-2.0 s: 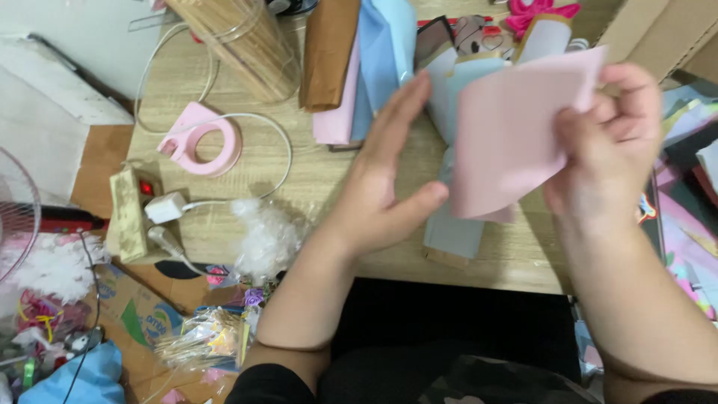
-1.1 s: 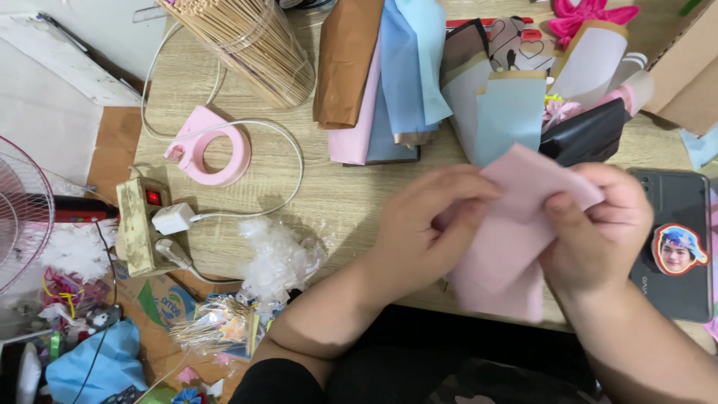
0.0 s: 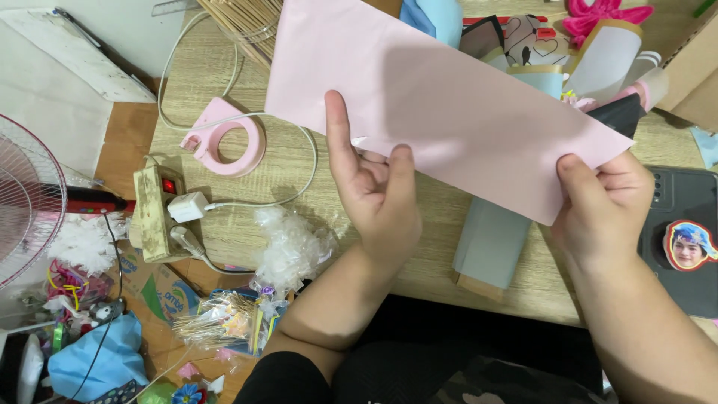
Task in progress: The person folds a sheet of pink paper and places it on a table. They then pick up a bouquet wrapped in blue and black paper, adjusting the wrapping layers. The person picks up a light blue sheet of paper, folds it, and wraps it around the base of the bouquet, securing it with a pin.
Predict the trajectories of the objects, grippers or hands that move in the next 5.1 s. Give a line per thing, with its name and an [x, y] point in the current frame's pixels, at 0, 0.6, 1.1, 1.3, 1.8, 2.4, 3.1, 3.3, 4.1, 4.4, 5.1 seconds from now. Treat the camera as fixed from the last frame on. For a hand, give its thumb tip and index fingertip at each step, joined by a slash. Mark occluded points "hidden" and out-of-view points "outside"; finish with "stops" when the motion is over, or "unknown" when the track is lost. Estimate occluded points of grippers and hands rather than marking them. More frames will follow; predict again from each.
pink paper sheet: [432, 112] [411, 122] [439, 185] [453, 218] [503, 204] [587, 286] outside outside outside outside outside
left hand: [403, 148]/[330, 101] [350, 170]/[314, 107] [401, 163]/[315, 112] [399, 218]/[421, 207] [484, 298]/[495, 303] [582, 306]/[566, 184] outside outside outside outside outside
right hand: [567, 158]/[568, 130] [577, 161]/[569, 122] [555, 238]/[525, 154] [495, 204]/[488, 184] [608, 212]/[570, 164] [627, 303]/[666, 243] outside outside outside outside outside

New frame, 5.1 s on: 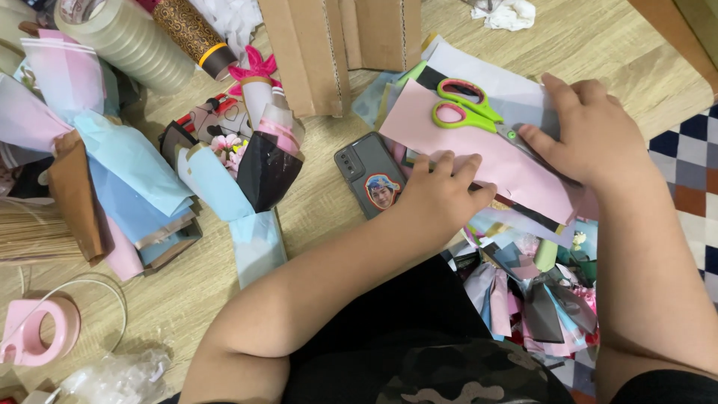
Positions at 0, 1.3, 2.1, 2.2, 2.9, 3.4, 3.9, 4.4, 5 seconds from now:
bouquet wrapped in blue and black paper: [236, 180] [236, 180] [215, 163] [203, 162] [135, 170] [149, 175] [155, 175] [162, 173] [170, 175]
light blue paper sheet: [258, 247] [258, 247] [263, 258] [247, 264] [210, 259] [219, 253] [209, 258] [213, 254] [228, 254]
stack of assorted wrapping papers: [510, 135] [500, 136] [264, 181] [264, 181] hidden hidden hidden hidden hidden
left hand: [463, 207]/[487, 188] [380, 274]/[396, 217] [198, 266]/[183, 239] [178, 279]/[152, 248] [118, 285]/[65, 257] [98, 285]/[70, 276] [122, 287]/[90, 271] [132, 290]/[104, 272] [136, 285]/[131, 276]
right hand: [523, 129]/[551, 75] [420, 190]/[433, 131] [234, 279]/[238, 214] [245, 268]/[228, 210] [195, 240]/[173, 224] [197, 208]/[182, 201] [174, 218]/[167, 208] [167, 238]/[180, 198] [182, 220]/[175, 199]

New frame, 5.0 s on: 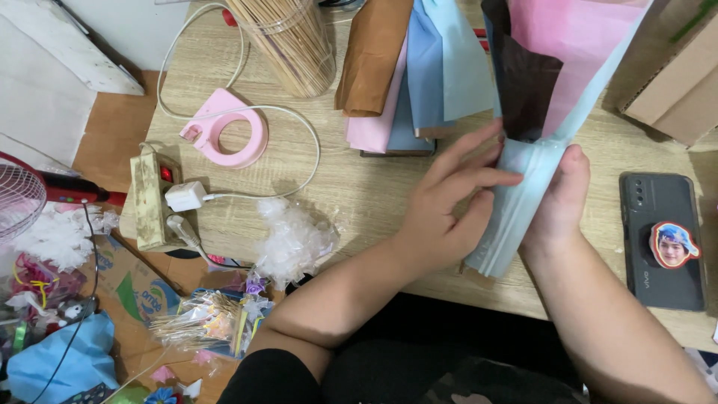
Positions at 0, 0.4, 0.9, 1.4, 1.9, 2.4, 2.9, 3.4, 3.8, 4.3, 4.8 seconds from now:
bouquet wrapped in blue and black paper: [544, 95] [550, 95] [552, 96] [554, 96] [577, 97] [564, 96] [538, 95] [540, 95] [545, 105] [541, 109] [539, 110]
light blue paper sheet: [516, 205] [518, 206] [517, 206] [516, 199] [527, 197] [518, 197] [505, 195] [509, 194] [514, 203] [508, 203] [508, 198]
left hand: [480, 186]/[515, 180] [506, 198]/[523, 185] [503, 199]/[512, 181] [503, 197]/[509, 193] [509, 200]/[523, 177] [498, 191]/[511, 179] [490, 180]/[492, 178] [505, 183]/[509, 166] [505, 191]/[510, 183] [495, 186]/[494, 189] [494, 189]/[488, 188]
right hand: [561, 154]/[527, 122] [564, 156]/[527, 120] [570, 156]/[530, 115] [577, 157]/[532, 112] [581, 168]/[524, 148] [571, 162]/[549, 113] [539, 142]/[530, 111] [519, 157]/[525, 122] [535, 152]/[531, 108] [518, 172]/[548, 114] [501, 171]/[549, 117]

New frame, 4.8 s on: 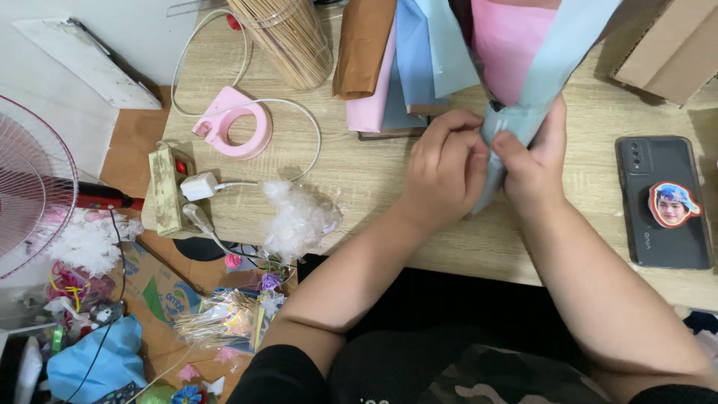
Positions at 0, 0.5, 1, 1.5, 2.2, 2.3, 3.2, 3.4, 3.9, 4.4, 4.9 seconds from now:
bouquet wrapped in blue and black paper: [523, 73] [533, 70] [543, 70] [547, 71] [559, 70] [559, 71] [548, 75] [539, 74] [527, 83] [527, 88] [550, 84]
light blue paper sheet: [496, 157] [500, 154] [511, 146] [510, 142] [525, 132] [525, 133] [510, 143] [504, 146] [495, 159] [498, 157] [516, 152]
strip of clear tape: [489, 146] [495, 150] [504, 151] [504, 157] [516, 155] [516, 156] [487, 202] [483, 216] [465, 244] [466, 254] [444, 288]
left hand: [479, 147]/[475, 148] [488, 158]/[485, 155] [495, 167]/[498, 166] [492, 171]/[494, 170] [493, 181]/[498, 183] [497, 181]/[499, 183] [474, 231]/[471, 231] [474, 242]/[470, 248] [459, 276]/[452, 281] [462, 291]/[456, 294] [441, 290]/[432, 298]
right hand: [490, 135]/[534, 79] [508, 125]/[541, 81] [521, 116]/[534, 85] [530, 113]/[536, 91] [557, 98]/[543, 87] [559, 98]/[543, 88] [550, 107]/[520, 94] [539, 107]/[531, 90] [526, 121]/[520, 103] [530, 120]/[518, 110] [562, 110]/[528, 95]

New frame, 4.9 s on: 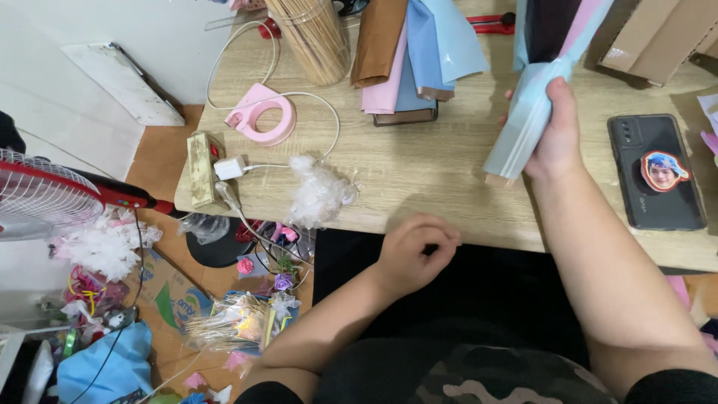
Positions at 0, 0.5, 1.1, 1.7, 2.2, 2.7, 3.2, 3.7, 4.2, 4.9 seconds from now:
bouquet wrapped in blue and black paper: [547, 62] [482, 88] [482, 87] [483, 88] [480, 89] [520, 10] [509, 2] [509, 27] [501, 20] [586, 0]
light blue paper sheet: [521, 126] [475, 181] [475, 183] [476, 179] [468, 189] [522, 102] [532, 95] [552, 93] [557, 37] [500, 72]
strip of clear tape: [460, 238] [314, 197] [303, 191] hidden hidden hidden hidden hidden hidden hidden
left hand: [457, 241]/[449, 249] [328, 211]/[310, 195] [311, 206]/[302, 190] [319, 211]/[305, 196] [429, 221]/[420, 196] [518, 121]/[490, 67] [491, 70]/[457, 31] [459, 120]/[467, 61] [470, 114]/[463, 52] [517, 114]/[494, 70]
right hand: [559, 81]/[530, 76] [494, 143]/[468, 133] [492, 147]/[468, 139] [493, 142]/[472, 133] [478, 156]/[483, 128] [575, 76]/[563, 46] [533, 96]/[529, 63] [545, 92]/[573, 69] [533, 82]/[562, 44] [548, 88]/[533, 68]

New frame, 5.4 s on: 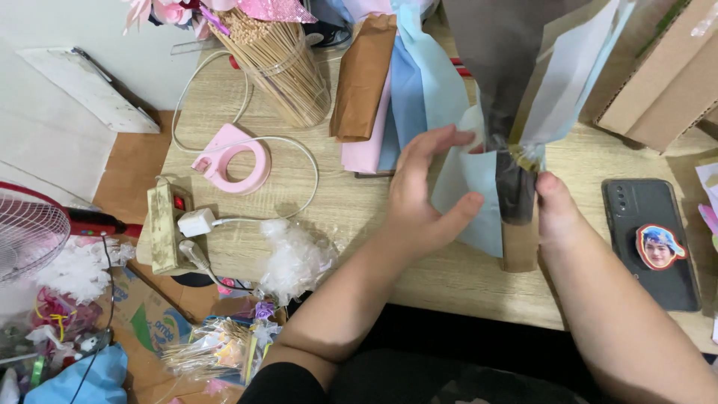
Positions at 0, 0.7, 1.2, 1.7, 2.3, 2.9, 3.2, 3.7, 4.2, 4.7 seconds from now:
bouquet wrapped in blue and black paper: [530, 101] [526, 101] [526, 96] [528, 91] [543, 92] [495, 192] [493, 211] [486, 316] stops
light blue paper sheet: [471, 196] [473, 238] [469, 218] [473, 217] [464, 260] [456, 339] [439, 378] outside [495, 383] outside
left hand: [485, 196]/[451, 130] [480, 193]/[469, 185] [447, 166]/[450, 172] [446, 175]/[446, 170] [427, 252]/[425, 242] [399, 280]/[405, 278] [380, 317]/[388, 314] [350, 392]/[367, 374] outside outside
right hand: [542, 170]/[476, 144] [541, 172]/[482, 152] [539, 155]/[482, 142] [541, 150]/[492, 136] [551, 148]/[492, 144] [479, 259]/[536, 256] [507, 249]/[550, 263] outside/[501, 393] outside/[517, 403] outside

